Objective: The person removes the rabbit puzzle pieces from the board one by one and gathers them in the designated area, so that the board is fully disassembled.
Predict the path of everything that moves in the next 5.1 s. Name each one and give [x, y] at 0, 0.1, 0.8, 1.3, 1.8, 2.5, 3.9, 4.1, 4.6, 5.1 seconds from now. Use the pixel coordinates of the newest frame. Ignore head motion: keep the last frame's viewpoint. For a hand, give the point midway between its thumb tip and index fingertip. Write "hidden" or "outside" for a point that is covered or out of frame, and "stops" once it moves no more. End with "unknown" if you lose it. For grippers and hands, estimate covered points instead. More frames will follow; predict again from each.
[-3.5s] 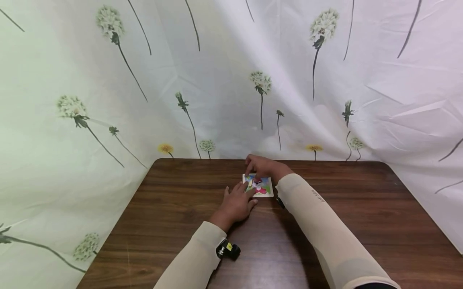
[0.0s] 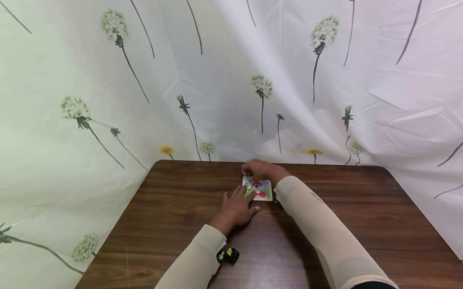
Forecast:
light blue corner puzzle piece: [248, 180] [248, 180] [254, 177] [268, 180] [278, 181] [276, 183] [276, 183] hidden hidden hidden
right hand: [241, 179] [242, 179] [245, 174] [259, 175] [267, 176] [266, 182] [266, 178] [259, 178] [250, 178] [245, 180]

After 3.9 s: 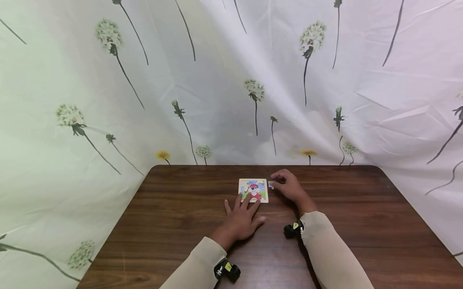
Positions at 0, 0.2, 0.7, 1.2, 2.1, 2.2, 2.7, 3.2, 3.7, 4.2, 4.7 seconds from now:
right hand: [261, 180] [255, 181] [245, 181] [241, 182] [243, 183] [242, 183] [242, 183] [243, 183] [243, 184] stops

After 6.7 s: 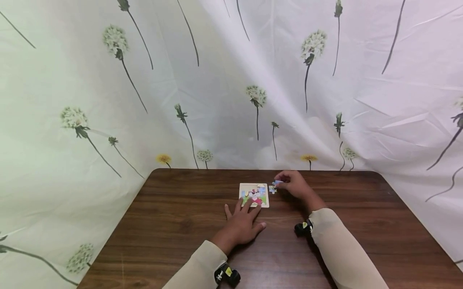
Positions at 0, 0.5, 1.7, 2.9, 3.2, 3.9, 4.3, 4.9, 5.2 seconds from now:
blue and yellow corner puzzle piece: [262, 189] [262, 189] [262, 189] [262, 189] [262, 189] [263, 186] [266, 185] [280, 184] [287, 184]
right hand: [266, 182] [271, 186] [272, 184] [254, 186] [254, 186] [256, 185] [259, 182] [273, 182] [279, 181]

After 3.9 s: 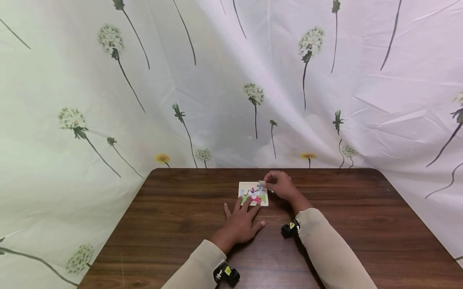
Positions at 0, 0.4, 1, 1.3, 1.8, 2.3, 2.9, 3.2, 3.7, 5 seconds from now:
blue and yellow corner puzzle piece: [262, 185] [265, 184] [279, 182] [286, 182] [295, 185] [295, 188] [294, 187] [295, 188] hidden [295, 188]
right hand: [255, 184] [258, 181] [272, 181] [278, 179] [287, 181] [287, 183] [285, 187] [286, 185] [276, 182] [241, 188]

